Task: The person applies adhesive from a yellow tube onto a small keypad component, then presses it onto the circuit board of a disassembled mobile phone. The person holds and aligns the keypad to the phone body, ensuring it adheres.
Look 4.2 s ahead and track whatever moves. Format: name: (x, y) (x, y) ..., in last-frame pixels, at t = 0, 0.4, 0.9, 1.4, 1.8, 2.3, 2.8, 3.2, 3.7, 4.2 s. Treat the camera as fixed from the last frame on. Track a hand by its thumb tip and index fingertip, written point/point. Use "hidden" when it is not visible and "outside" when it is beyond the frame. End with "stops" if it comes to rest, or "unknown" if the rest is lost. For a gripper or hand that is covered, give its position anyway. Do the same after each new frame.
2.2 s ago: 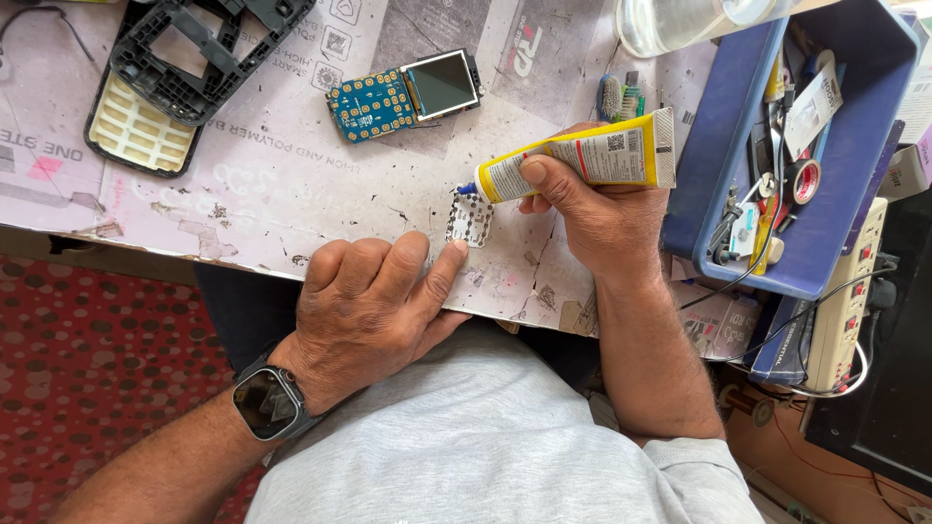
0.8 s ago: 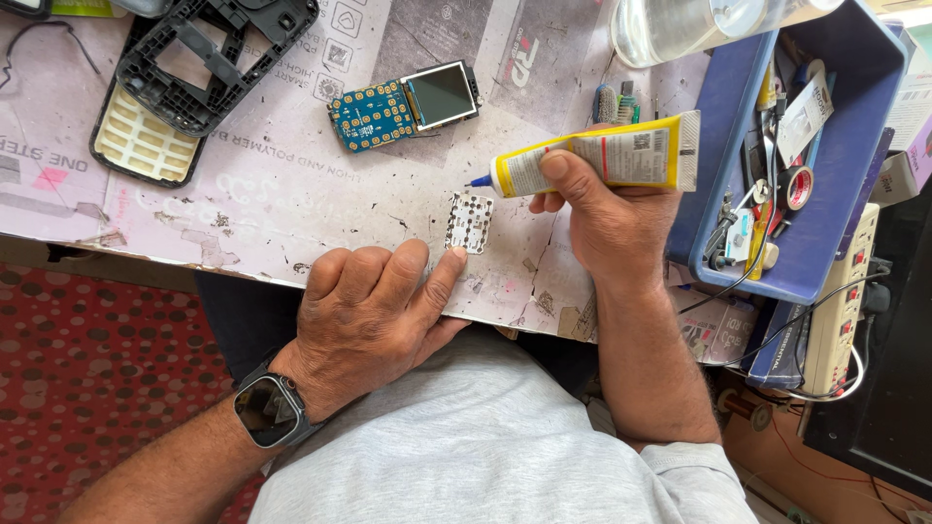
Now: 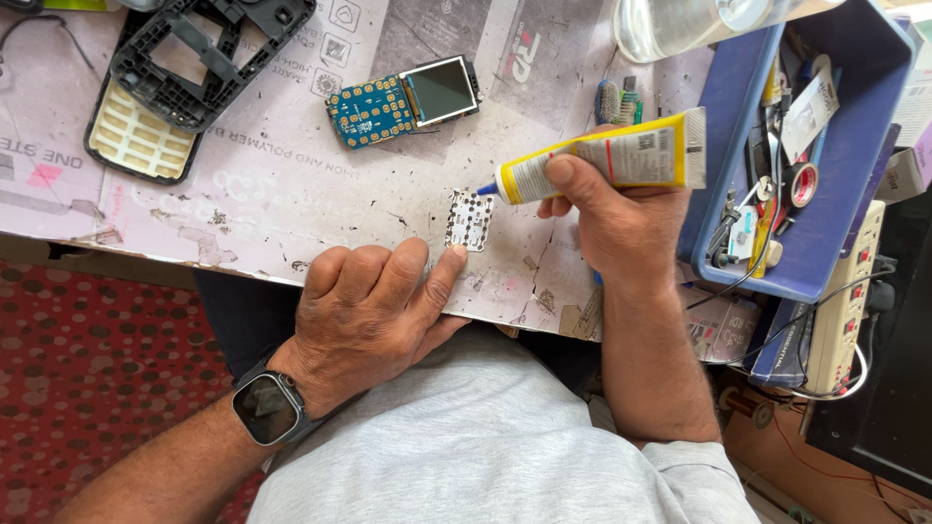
yellow adhesive tube: (600, 160) (586, 184) (621, 114) (654, 85) (642, 77) (634, 78) (654, 64) (642, 72) (633, 80) (625, 86)
small white keypad dome sheet: (469, 221) (474, 215) (504, 153) (508, 141) (513, 130) stops
left hand: (464, 319)/(455, 251) (469, 312)/(460, 245) (496, 264)/(493, 185) (516, 240)/(498, 171) (516, 233)/(504, 161) (508, 224)/(504, 177) (523, 214)/(495, 158) (521, 216)/(495, 158) (519, 221)/(493, 164) (514, 219)/(488, 165)
right hand: (567, 168)/(575, 148) (541, 198)/(549, 185) (573, 136)/(582, 112) (599, 102)/(607, 87) (589, 95)/(596, 78) (584, 98)/(593, 72) (602, 83)/(613, 63) (588, 97)/(599, 75) (580, 102)/(592, 84) (570, 111)/(583, 97)

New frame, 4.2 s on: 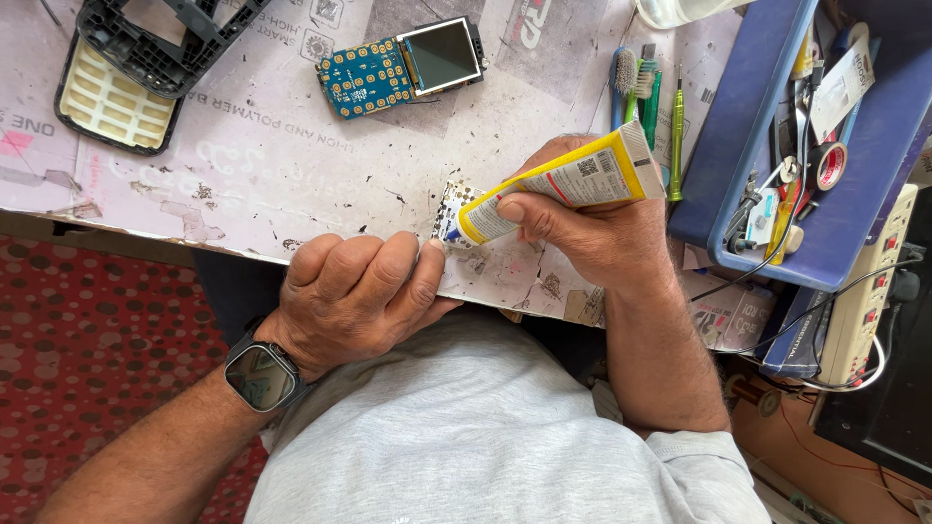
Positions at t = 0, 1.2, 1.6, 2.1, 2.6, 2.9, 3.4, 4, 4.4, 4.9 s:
yellow adhesive tube: (562, 183) (567, 188) (570, 189) (576, 191) (581, 177) (565, 181) (586, 172) (575, 170) (576, 169) (579, 161)
right hand: (509, 205)/(521, 191) (512, 212)/(524, 199) (516, 211)/(529, 197) (523, 216)/(535, 202) (535, 192)/(542, 178) (518, 199)/(527, 182) (541, 184)/(550, 166) (530, 182)/(540, 164) (529, 179)/(541, 162) (536, 173)/(548, 149)

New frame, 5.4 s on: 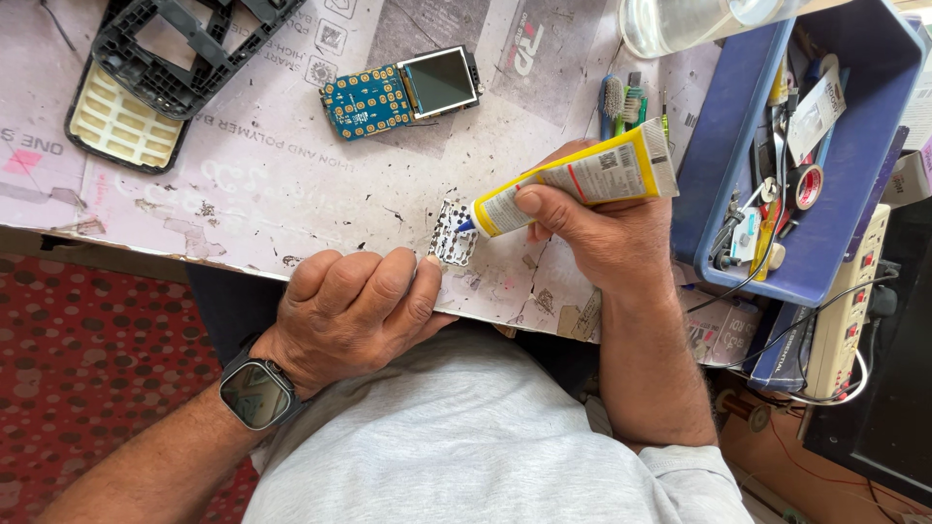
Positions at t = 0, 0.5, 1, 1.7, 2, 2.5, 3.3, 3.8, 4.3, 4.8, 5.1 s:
yellow adhesive tube: (575, 179) (573, 182) (583, 183) (598, 213) (591, 212) (599, 200) (594, 199) (594, 198) (599, 193) (566, 194) (558, 188)
right hand: (532, 194)/(542, 177) (530, 195)/(541, 179) (540, 198)/(549, 178) (554, 231)/(562, 216) (545, 231)/(555, 214) (553, 218)/(562, 200) (549, 220)/(557, 199) (551, 216)/(559, 193) (556, 210)/(566, 188) (538, 208)/(549, 187) (525, 202)/(529, 186)

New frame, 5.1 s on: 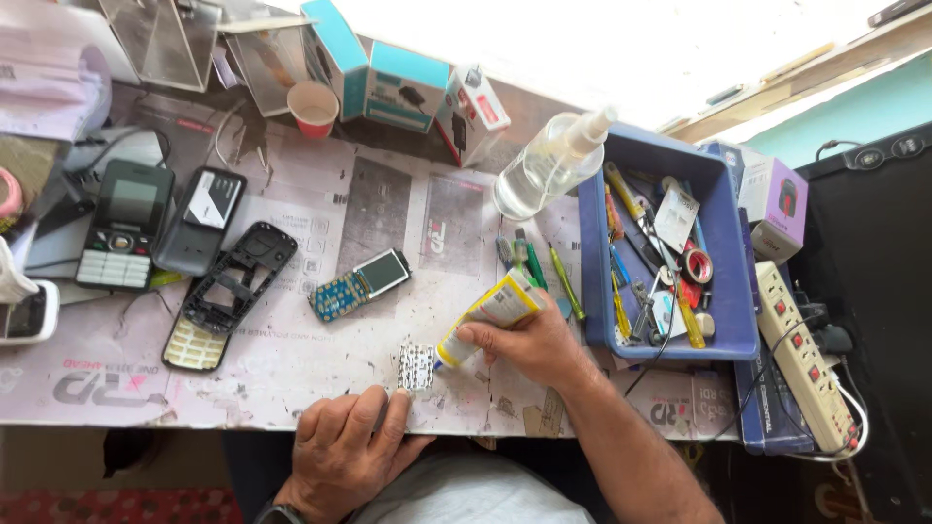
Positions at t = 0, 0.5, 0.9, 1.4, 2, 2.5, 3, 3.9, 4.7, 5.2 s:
yellow adhesive tube: (488, 317) (505, 312) (509, 309) (520, 300) (514, 301) (514, 299) (514, 298) (500, 321) (503, 315) (506, 312)
right hand: (466, 333)/(469, 321) (479, 332)/(486, 306) (483, 329)/(489, 303) (492, 318)/(498, 296) (486, 316)/(493, 297) (485, 315)/(492, 299) (489, 313)/(494, 296) (473, 343)/(476, 327) (474, 336)/(477, 320) (478, 335)/(482, 319)

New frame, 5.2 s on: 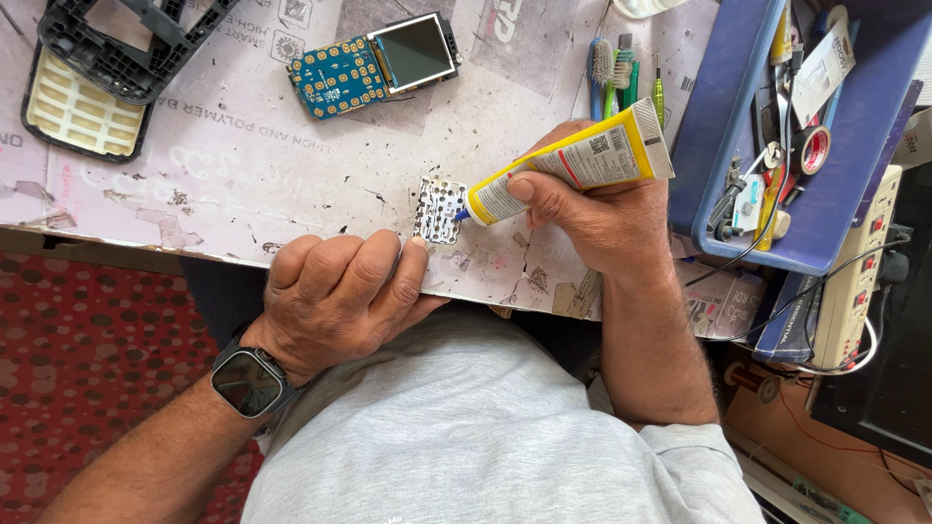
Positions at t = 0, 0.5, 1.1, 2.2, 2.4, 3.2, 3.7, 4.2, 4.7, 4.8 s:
yellow adhesive tube: (571, 164) (578, 153) (567, 157) (574, 153) (590, 145) (588, 139) (575, 141) (587, 135) (565, 145) (567, 144)
right hand: (522, 187)/(532, 166) (534, 166)/(542, 148) (524, 169)/(534, 148) (530, 166)/(541, 147) (544, 157)/(552, 139) (543, 150)/(551, 129) (532, 153)/(539, 133) (544, 148)/(552, 125) (524, 157)/(533, 136) (529, 155)/(537, 135)

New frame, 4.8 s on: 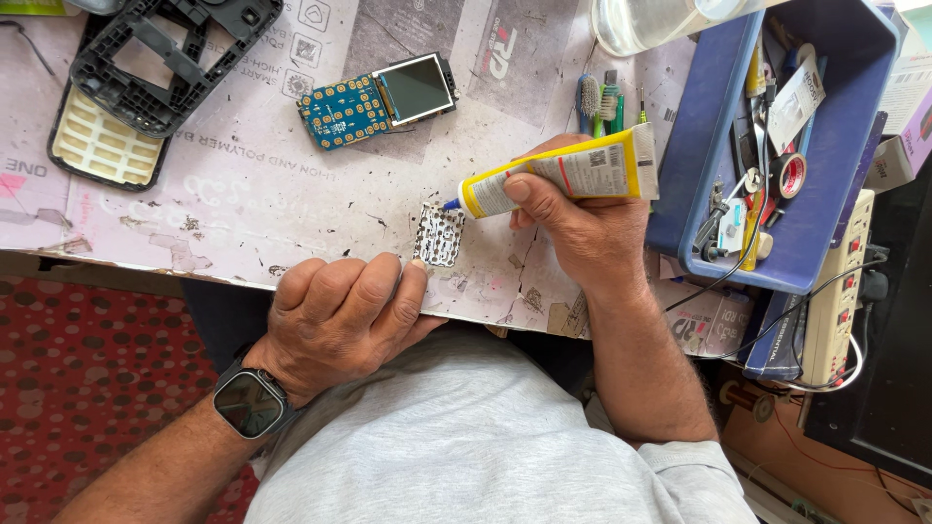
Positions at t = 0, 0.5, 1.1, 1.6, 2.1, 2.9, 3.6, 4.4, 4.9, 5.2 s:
yellow adhesive tube: (559, 173) (584, 171) (579, 171) (576, 171) (580, 173) (637, 168) (772, 305) (772, 412) (722, 369) (719, 366)
small white keypad dome sheet: (438, 236) (439, 236) (438, 237) (437, 236) (438, 236) (438, 238) (444, 277) (463, 288) (495, 263) (523, 244)
left hand: (446, 317)/(417, 264) (442, 316)/(415, 266) (442, 318)/(417, 266) (444, 317)/(416, 265) (444, 317)/(418, 265) (439, 315)/(415, 270) (412, 311)/(423, 309) (441, 309)/(446, 315) (455, 304)/(476, 293) (478, 290)/(506, 267)
right hand: (523, 184)/(531, 165) (548, 183)/(556, 161) (540, 182)/(549, 163) (536, 182)/(546, 164) (543, 185)/(551, 164) (620, 173)/(609, 161) (733, 314)/(720, 284) (747, 417)/(731, 393) (709, 371)/(699, 350) (709, 370)/(697, 348)

